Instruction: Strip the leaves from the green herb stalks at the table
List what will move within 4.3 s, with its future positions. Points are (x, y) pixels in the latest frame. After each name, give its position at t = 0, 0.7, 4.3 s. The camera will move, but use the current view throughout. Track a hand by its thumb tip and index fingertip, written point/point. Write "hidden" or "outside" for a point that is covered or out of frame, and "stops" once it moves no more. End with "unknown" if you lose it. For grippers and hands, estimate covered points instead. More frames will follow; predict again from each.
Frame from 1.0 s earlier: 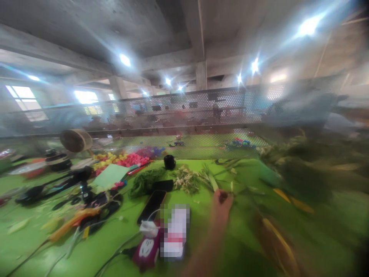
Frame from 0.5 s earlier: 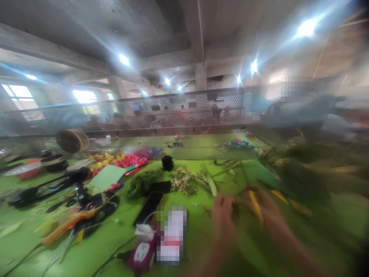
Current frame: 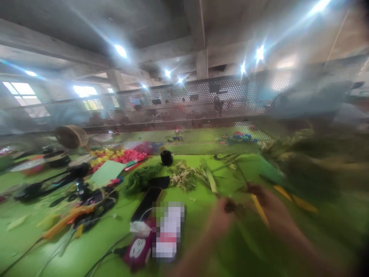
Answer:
green herb stalk bunch with pale buds: (236, 208) (238, 209) (223, 200)
long yellow leaf on a stem: (259, 209) hidden (264, 217)
left hand: (244, 214)/(239, 209) (243, 215)/(238, 209) (225, 196)/(226, 192)

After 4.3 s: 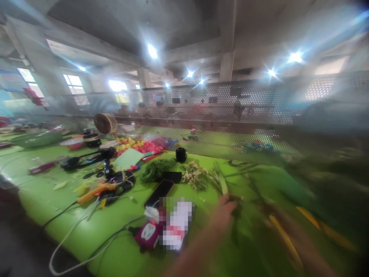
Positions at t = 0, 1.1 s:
green herb stalk bunch with pale buds: (236, 208) (247, 215)
left hand: (240, 203)/(240, 200) (250, 214)/(244, 212)
right hand: (261, 222)/(258, 209) (266, 215)/(267, 209)

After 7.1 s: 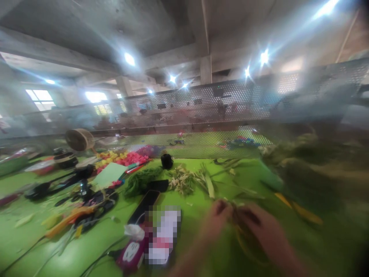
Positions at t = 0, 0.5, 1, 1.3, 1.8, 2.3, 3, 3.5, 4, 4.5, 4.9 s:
left hand: (232, 206)/(232, 208) (231, 207)/(232, 210) (246, 224)/(241, 210) (244, 221)/(241, 212) (243, 223)/(239, 219) (242, 222)/(241, 218) (237, 219)/(238, 219) (236, 212)/(236, 214) (233, 211)/(234, 214) (236, 215)/(235, 218) (237, 217)/(234, 216)

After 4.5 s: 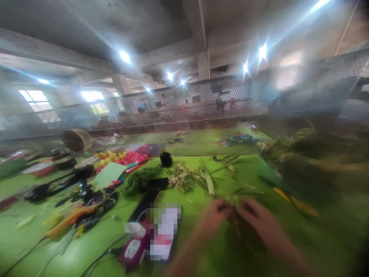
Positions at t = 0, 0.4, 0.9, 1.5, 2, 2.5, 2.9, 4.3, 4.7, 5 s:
green herb stalk bunch with pale buds: (234, 208) (233, 208) (233, 208) (233, 208) (233, 208) (232, 207) (231, 207) (223, 204) stops
left hand: (235, 210)/(234, 213) (236, 212)/(233, 211) (232, 214)/(233, 211) (232, 210)/(230, 211) (233, 209)/(231, 207) (230, 202)/(228, 208) (233, 208)/(229, 205) (222, 195)/(218, 192) (223, 197)/(221, 194) (228, 201)/(224, 195)
right hand: (238, 208)/(236, 208) (237, 208)/(236, 210) (236, 209)/(234, 207) (234, 211)/(235, 208) (234, 211)/(234, 205) (233, 214)/(234, 216) (233, 212)/(233, 213) unknown

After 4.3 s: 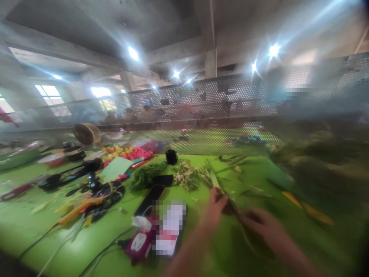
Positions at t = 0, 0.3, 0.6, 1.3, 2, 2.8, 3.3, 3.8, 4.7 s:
green herb stalk bunch with pale buds: (231, 205) (231, 206) (232, 204) (236, 211) (236, 209) (230, 205) (230, 204) (228, 202) (233, 206)
left hand: (230, 196)/(225, 193) (232, 197)/(228, 195) (236, 202)/(232, 196) (241, 211)/(236, 205) (240, 213)/(237, 205) (234, 203)/(228, 198) (234, 204)/(229, 199) (232, 201)/(226, 196) (237, 206)/(230, 198)

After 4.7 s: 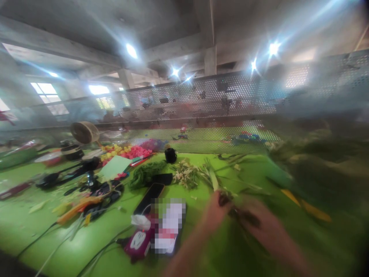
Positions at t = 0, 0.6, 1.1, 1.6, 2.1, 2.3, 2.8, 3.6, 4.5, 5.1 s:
green herb stalk bunch with pale buds: (232, 204) (232, 202) (232, 203) (231, 203) (229, 202) (229, 201) stops
left hand: (236, 204)/(229, 196) (236, 204)/(230, 196) (236, 210)/(233, 201) (235, 210)/(232, 202) (234, 206)/(230, 197) (232, 203)/(227, 195) (231, 200)/(227, 194) (230, 197)/(223, 191) (232, 200)/(226, 192) (235, 203)/(228, 192)
right hand: (242, 217)/(238, 216) (244, 213)/(243, 216) (243, 212)/(240, 215) (245, 211)/(241, 213) (244, 221)/(243, 223) (249, 219)/(244, 218) (241, 214)/(238, 212) (241, 217)/(237, 213) (243, 213)/(241, 216) (243, 209)/(241, 214)

